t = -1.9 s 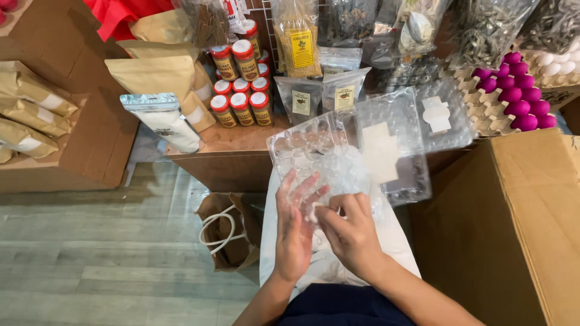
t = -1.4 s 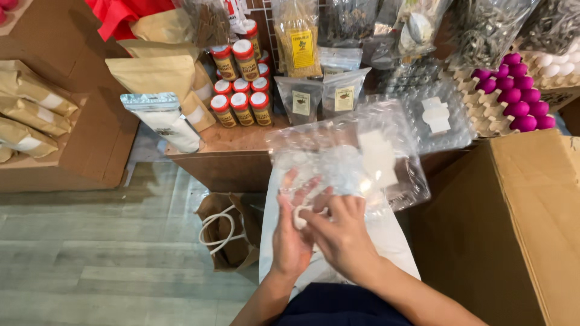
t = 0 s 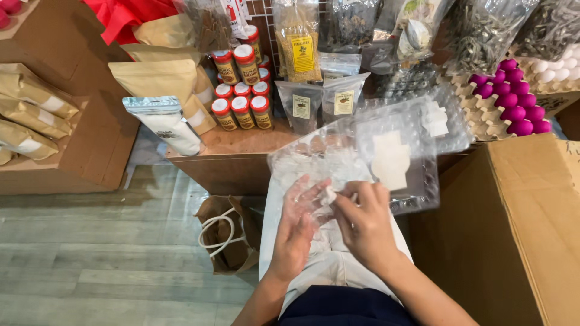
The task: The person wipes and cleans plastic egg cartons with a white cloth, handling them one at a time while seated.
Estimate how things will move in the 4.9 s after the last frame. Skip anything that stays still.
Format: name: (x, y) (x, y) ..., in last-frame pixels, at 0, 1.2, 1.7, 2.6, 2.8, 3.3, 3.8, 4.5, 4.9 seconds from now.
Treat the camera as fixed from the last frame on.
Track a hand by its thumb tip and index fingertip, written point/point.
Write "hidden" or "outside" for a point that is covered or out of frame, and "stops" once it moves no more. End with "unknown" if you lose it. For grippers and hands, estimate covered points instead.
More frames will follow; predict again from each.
clear plastic egg carton with orange label: (355, 168) (350, 175) (352, 178) (353, 181) (354, 178) (362, 181) (365, 186) (371, 179) (373, 189)
small white cloth: (328, 196) (353, 177) (336, 184) (324, 193) (327, 191) (350, 182) (330, 176) (328, 177) (348, 187)
left hand: (307, 221)/(310, 184) (313, 222)/(314, 185) (317, 221)/(317, 184) (328, 220)/(315, 176) (332, 215)/(318, 172) (341, 215)/(321, 170) (345, 221)/(321, 170) (340, 219)/(325, 171) (338, 228)/(328, 184)
right hand: (337, 206)/(335, 205) (351, 188)/(359, 199) (333, 197)/(343, 205) (319, 212)/(334, 217) (327, 213)/(334, 216) (357, 197)/(347, 186) (329, 193)/(337, 195) (338, 198)/(330, 188) (355, 199)/(351, 199)

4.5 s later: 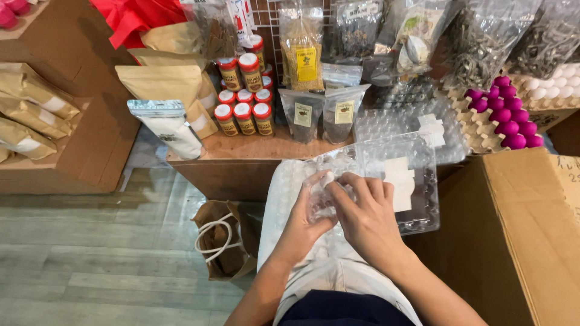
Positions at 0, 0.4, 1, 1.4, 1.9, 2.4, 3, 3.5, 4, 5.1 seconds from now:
clear plastic egg carton with orange label: (372, 186) (374, 196) (380, 202) (374, 201) (378, 207) (377, 206) (373, 200) (376, 199) (350, 166) (349, 155)
small white cloth: (330, 183) (350, 193) (353, 183) (362, 170) (355, 178) (349, 187) (329, 188) (364, 153) (355, 215) (434, 165)
left hand: (340, 224)/(326, 177) (338, 233)/(330, 189) (337, 240)/(332, 197) (340, 246)/(344, 205) (342, 242)/(341, 199) (343, 237)/(324, 175) (338, 229)/(323, 173) (341, 231)/(331, 170) (314, 209)/(293, 150) (330, 184)/(343, 168)
right hand: (339, 203)/(332, 194) (356, 205)/(353, 204) (357, 194)/(360, 186) (366, 184)/(363, 176) (354, 191)/(353, 182) (345, 201)/(342, 185) (333, 208)/(332, 187) (370, 175)/(365, 164) (357, 228)/(356, 226) (453, 176)/(452, 171)

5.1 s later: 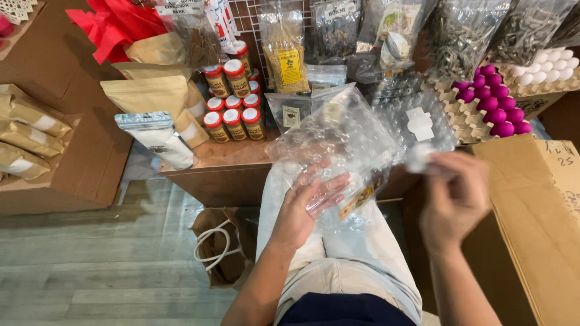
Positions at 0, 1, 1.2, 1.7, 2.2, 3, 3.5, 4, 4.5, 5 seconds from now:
clear plastic egg carton with orange label: (335, 154) (336, 160) (340, 147) (351, 159) (347, 160) (346, 162) (340, 166) (338, 167) (357, 173) (356, 175)
small white cloth: (418, 158) (319, 205) (334, 174) (320, 187) (325, 192) (335, 196) (401, 157) (388, 159) (311, 193) (322, 204)
left hand: (318, 184)/(330, 168) (308, 182)/(325, 165) (311, 185)/(323, 176) (303, 183)/(339, 178) (301, 187)/(328, 190) (302, 194)/(315, 195) (293, 197)/(310, 196) (320, 205)/(316, 198) (328, 217)/(329, 199) (334, 218)/(328, 196)
right hand: (438, 168)/(436, 164) (321, 221)/(317, 217) (341, 193)/(340, 189) (327, 206)/(319, 206) (337, 200)/(328, 201) (356, 201)/(340, 204) (421, 163)/(410, 175) (403, 166)/(391, 163) (324, 220)/(307, 212) (330, 217)/(327, 211)

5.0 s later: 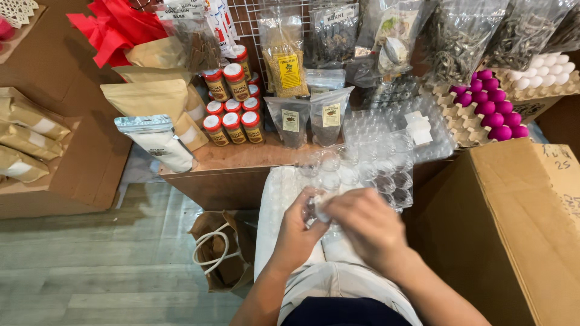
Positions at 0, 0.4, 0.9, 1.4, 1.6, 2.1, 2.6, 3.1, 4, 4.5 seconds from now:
clear plastic egg carton with orange label: (355, 179) (352, 181) (340, 186) (333, 187) (329, 193) (326, 196) (336, 185) (318, 229) (324, 214) (320, 210)
small white cloth: (322, 208) (310, 176) (317, 182) (357, 148) (323, 172) (328, 170) (387, 137) (351, 204) (342, 197) (321, 188)
left hand: (333, 222)/(328, 200) (339, 224)/(327, 216) (331, 217)/(316, 202) (326, 218)/(318, 196) (331, 218)/(319, 192) (327, 220)/(318, 202) (328, 230)/(330, 213) (276, 269)/(316, 204) (332, 223)/(335, 185) (328, 221)/(322, 187)
right hand: (330, 222)/(327, 216) (315, 183)/(313, 178) (329, 175)/(322, 176) (369, 141)/(369, 142) (329, 176)/(330, 178) (337, 178)/(336, 176) (400, 130)/(383, 119) (361, 187)/(342, 176) (347, 190)/(341, 187) (315, 202)/(323, 188)

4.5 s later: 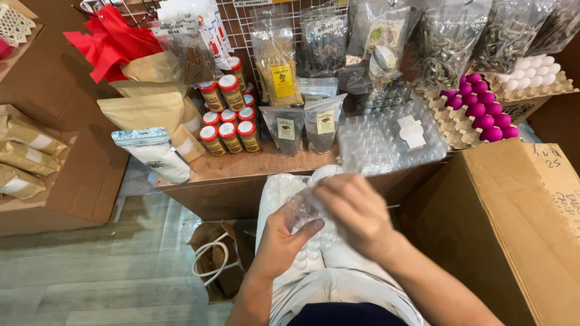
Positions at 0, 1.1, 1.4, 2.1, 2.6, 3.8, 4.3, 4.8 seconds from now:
clear plastic egg carton with orange label: (315, 217) (322, 199) (311, 192) (317, 186) (313, 186) (314, 187) (303, 189) (308, 189)
small white cloth: (314, 197) (350, 175) (334, 176) (316, 204) (313, 194) (306, 218) (326, 230) (314, 227)
left hand: (324, 228)/(317, 195) (324, 217)/(317, 179) (318, 210)/(309, 174) (308, 205)/(296, 174) (301, 205)/(294, 177) (268, 203)/(292, 178) (252, 204)/(273, 168) (247, 206)/(272, 168)
right hand: (310, 210)/(316, 196) (362, 181)/(354, 169) (344, 189)/(338, 182) (329, 209)/(324, 205) (321, 211)/(317, 207) (318, 229)/(315, 230) (329, 240)/(327, 238) (321, 247)/(314, 237)

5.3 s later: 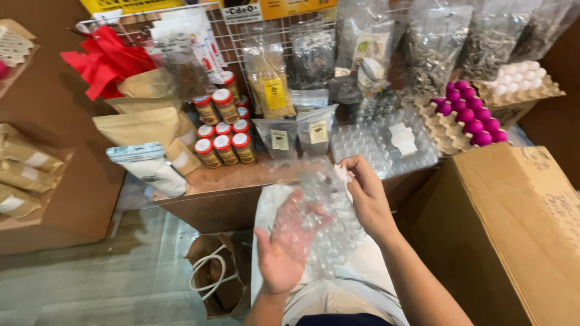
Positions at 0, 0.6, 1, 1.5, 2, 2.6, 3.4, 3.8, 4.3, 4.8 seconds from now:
clear plastic egg carton with orange label: (317, 213) (322, 192) (325, 191) (332, 197) (304, 197) (314, 205) (310, 209) (321, 177) (322, 185) (324, 180)
small white cloth: (343, 177) (304, 227) (305, 229) (302, 221) (340, 200) (333, 143) (361, 170) (390, 194) (335, 220) (277, 232)
left hand: (257, 233)/(302, 196) (317, 242)/(309, 195) (333, 251)/(323, 201) (330, 250)/(303, 197) (303, 248)/(271, 191) (313, 255)/(282, 198) (292, 253)/(261, 195) (288, 223)/(252, 183) (282, 236)/(275, 189) (261, 211)/(291, 191)
right hand: (350, 185)/(341, 180) (315, 229)/(301, 225) (331, 234)/(320, 228) (307, 227)/(304, 212) (350, 202)/(341, 205) (337, 155)/(344, 156) (362, 170)/(342, 163) (388, 203)/(374, 197) (356, 229)/(333, 221) (303, 264)/(283, 245)

